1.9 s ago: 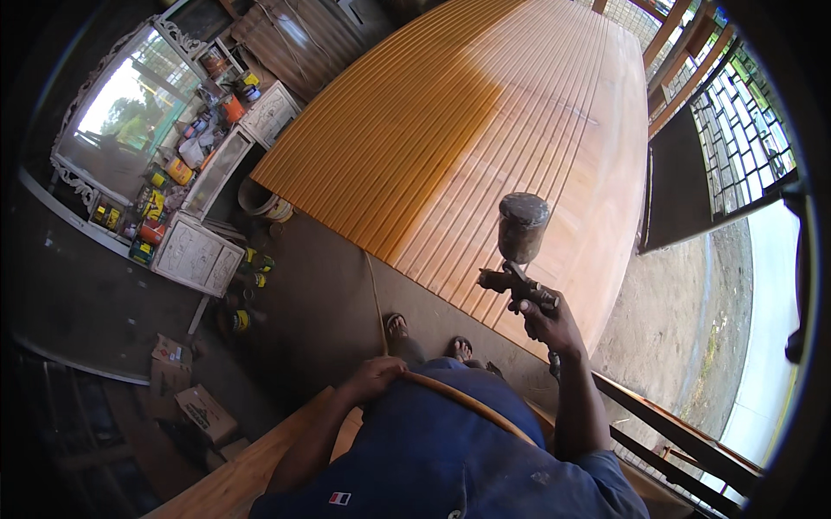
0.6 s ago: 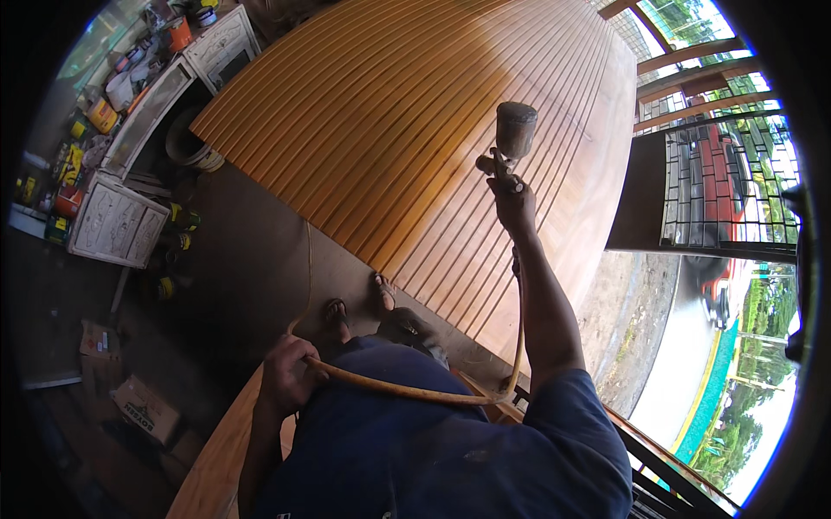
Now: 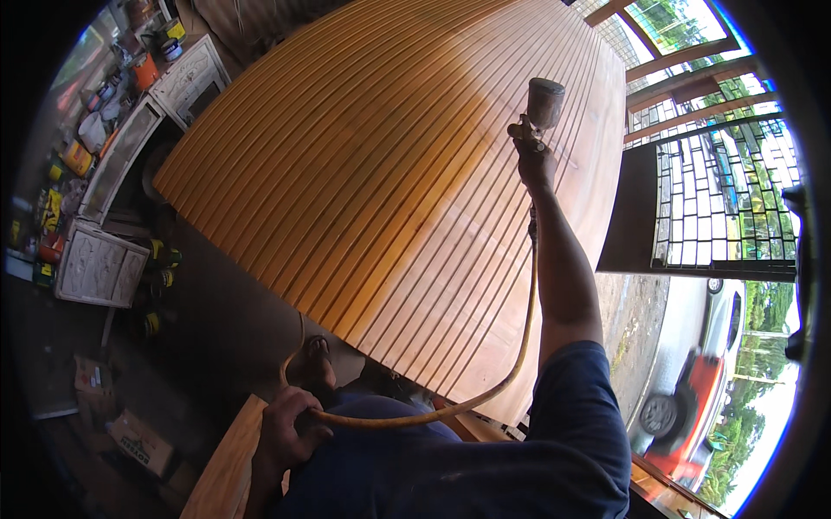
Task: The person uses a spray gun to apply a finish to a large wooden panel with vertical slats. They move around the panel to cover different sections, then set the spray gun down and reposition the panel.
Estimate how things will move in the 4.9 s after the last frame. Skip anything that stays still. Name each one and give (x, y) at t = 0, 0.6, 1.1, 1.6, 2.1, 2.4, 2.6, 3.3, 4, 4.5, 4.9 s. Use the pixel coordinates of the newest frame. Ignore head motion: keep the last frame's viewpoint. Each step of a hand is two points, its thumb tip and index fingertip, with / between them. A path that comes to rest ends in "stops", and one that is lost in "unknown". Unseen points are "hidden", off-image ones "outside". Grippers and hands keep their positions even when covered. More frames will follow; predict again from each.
metal spray gun with paint cup: (539, 122) (535, 116) (486, 196) (523, 116) (526, 119) (486, 179) (450, 243) (471, 223) (385, 326) (423, 293) (415, 309)
yellow-orange air hose: (426, 416) (433, 407) (409, 452) (445, 404) (450, 428) (415, 466) (383, 477) (386, 481) (354, 476) (358, 480) (357, 473)
left hand: (338, 431)/(316, 410) (327, 419)/(305, 403) (322, 423)/(300, 402) (336, 415)/(313, 398) (342, 430)/(316, 411) (325, 448)/(297, 419) (310, 455)/(286, 424) (295, 456)/(273, 427) (295, 462)/(273, 435) (292, 466)/(271, 438) (295, 455)/(277, 435)
right hand: (515, 138)/(521, 123) (512, 128)/(515, 137) (483, 239)/(487, 245) (505, 132)/(504, 131) (505, 135)/(511, 146) (474, 207)/(479, 217) (448, 282)/(450, 287) (454, 265)/(463, 266) (389, 370)/(398, 357) (408, 339)/(422, 335) (408, 354)/(419, 345)

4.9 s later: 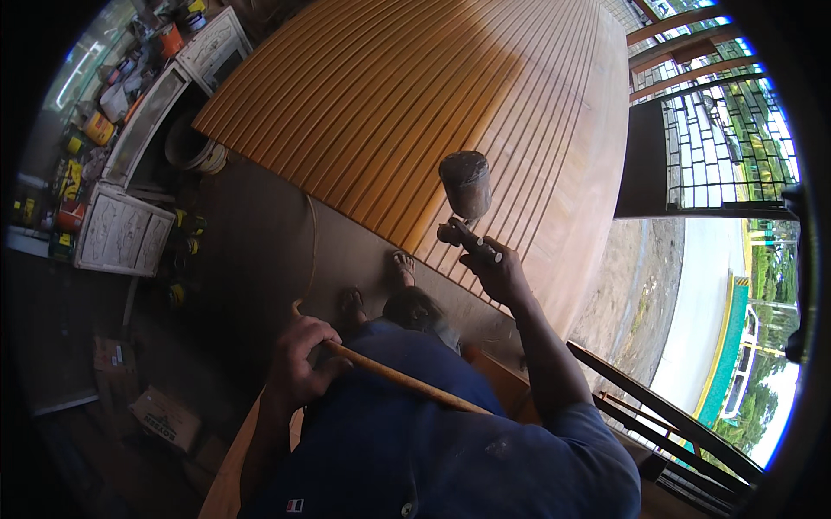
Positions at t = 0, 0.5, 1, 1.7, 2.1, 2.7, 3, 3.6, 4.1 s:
metal spray gun with paint cup: (466, 215) (539, 92) (564, 55) (544, 75) (519, 109) (471, 214) (475, 199) (462, 227) (531, 105)
yellow-orange air hose: (422, 387) (496, 313) (520, 263) (517, 285) (491, 321) (445, 368) (444, 362) (446, 359) (496, 315)
left hand: (358, 364)/(336, 344) (400, 306)/(377, 292) (429, 283)/(418, 264) (422, 279)/(401, 265) (396, 294)/(373, 281) (375, 337)/(357, 317) (378, 333)/(357, 314) (386, 326)/(365, 309) (397, 295)/(378, 283)
right hand: (463, 260)/(471, 252) (525, 112)/(529, 110) (545, 62)/(551, 66) (533, 89)/(536, 100) (512, 134)/(516, 137) (470, 261)/(477, 254) (475, 241)/(483, 235) (466, 272)/(469, 264) (519, 130)/(522, 127)

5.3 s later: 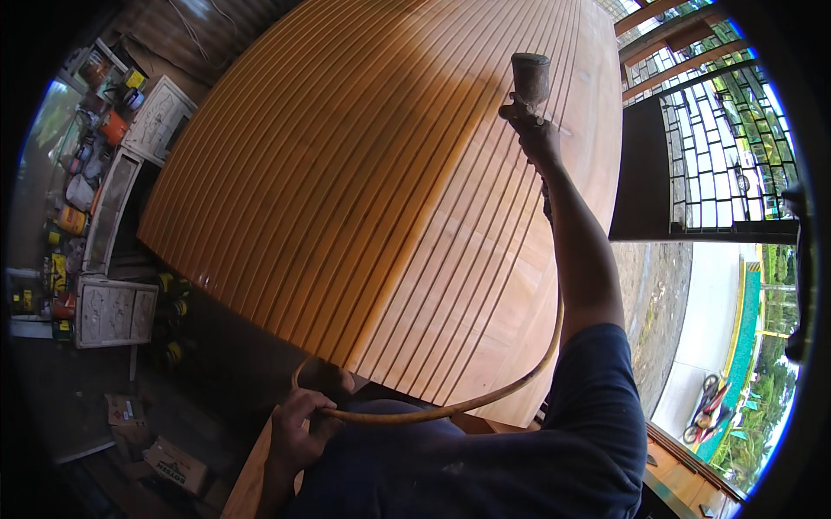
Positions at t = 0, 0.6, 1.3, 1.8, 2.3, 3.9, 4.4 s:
metal spray gun with paint cup: (528, 104) (484, 186) (495, 162) (547, 90) (479, 198) (419, 356) (511, 161)
yellow-orange air hose: (454, 409) (422, 455) (414, 456) (441, 417) (398, 475) (344, 498) (407, 449)
left hand: (343, 420)/(331, 407) (323, 442)/(309, 426) (313, 447)/(299, 433) (333, 429)/(315, 414) (297, 452)/(286, 434) (290, 488)/(275, 463) (316, 442)/(297, 423)
right hand: (509, 114)/(511, 114) (472, 222)/(479, 221) (476, 193)/(482, 192) (518, 102)/(522, 93) (464, 236)/(475, 239) (407, 397)/(417, 388) (487, 188)/(497, 186)

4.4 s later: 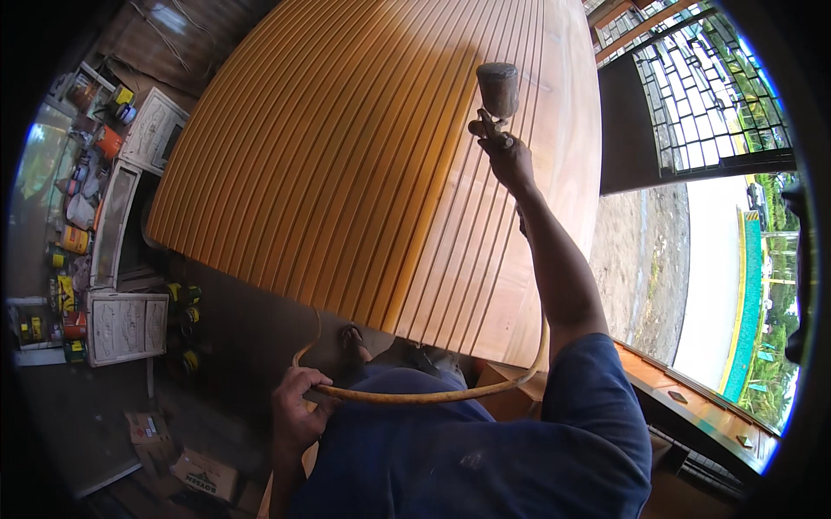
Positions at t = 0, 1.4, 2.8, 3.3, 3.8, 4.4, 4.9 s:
metal spray gun with paint cup: (497, 115) (510, 87) (505, 124) (485, 190) (439, 331) (444, 330) (487, 246)
yellow-orange air hose: (441, 396) (477, 366) (455, 409) (439, 441) (395, 467) (396, 468) (419, 452)
left hand: (348, 399)/(326, 383) (375, 375)/(356, 361) (353, 407)/(337, 394) (352, 422)/(335, 404) (339, 453)/(328, 437) (340, 456)/(329, 439) (345, 435)/(332, 418)
right hand: (479, 142)/(488, 140) (496, 107)/(506, 120) (487, 153)/(494, 147) (474, 234)/(483, 228) (435, 375)/(446, 365) (437, 372)/(446, 361) (470, 285)/(483, 286)

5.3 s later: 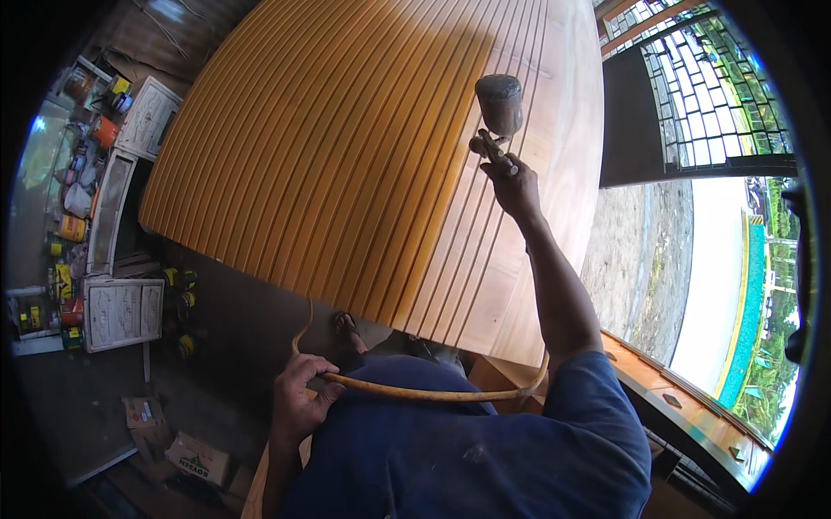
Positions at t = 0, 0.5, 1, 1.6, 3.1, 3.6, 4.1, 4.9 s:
metal spray gun with paint cup: (500, 132) (525, 58) (518, 77) (484, 207) (497, 73) (484, 12) (454, 47) (449, 16)
yellow-orange air hose: (444, 396) (483, 341) (481, 371) (420, 434) (471, 370) (476, 317) (483, 334) (482, 315)
left hand: (350, 386)/(333, 370) (376, 369)/(362, 352) (381, 377)/(352, 358) (359, 417)/(338, 392) (366, 390)/(343, 373) (377, 378)/(355, 365) (374, 368)/(350, 353) (378, 371)/(353, 358)
right hand: (483, 166)/(495, 168) (504, 74)/(511, 71) (506, 99)/(513, 111) (476, 252)/(485, 249) (484, 102)/(489, 102) (463, 24)/(466, 18) (450, 70)/(453, 78) (435, 36)/(436, 34)

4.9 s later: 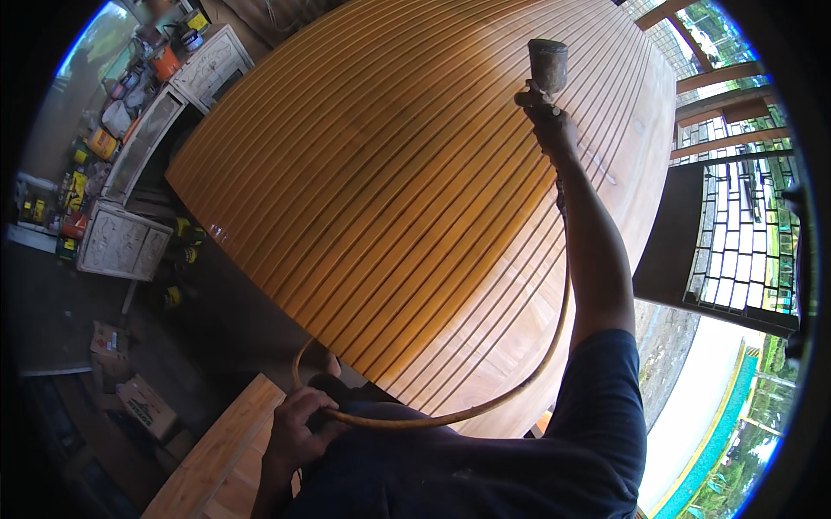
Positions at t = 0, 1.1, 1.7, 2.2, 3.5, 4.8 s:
metal spray gun with paint cup: (545, 91) (512, 109) (445, 371) (497, 375) (459, 392) (625, 191)
yellow-orange air hose: (465, 414) (426, 440) (307, 462) (310, 470) (308, 464) (444, 347)
left hand: (352, 426)/(333, 407) (323, 419)/(304, 399) (264, 429)/(257, 397) (267, 436)/(263, 408) (272, 432)/(268, 403) (339, 332)/(321, 339)
right hand: (525, 106)/(525, 103) (496, 133)/(494, 127) (438, 421)/(431, 401) (457, 393)/(466, 399) (419, 412)/(428, 417) (595, 193)/(598, 196)

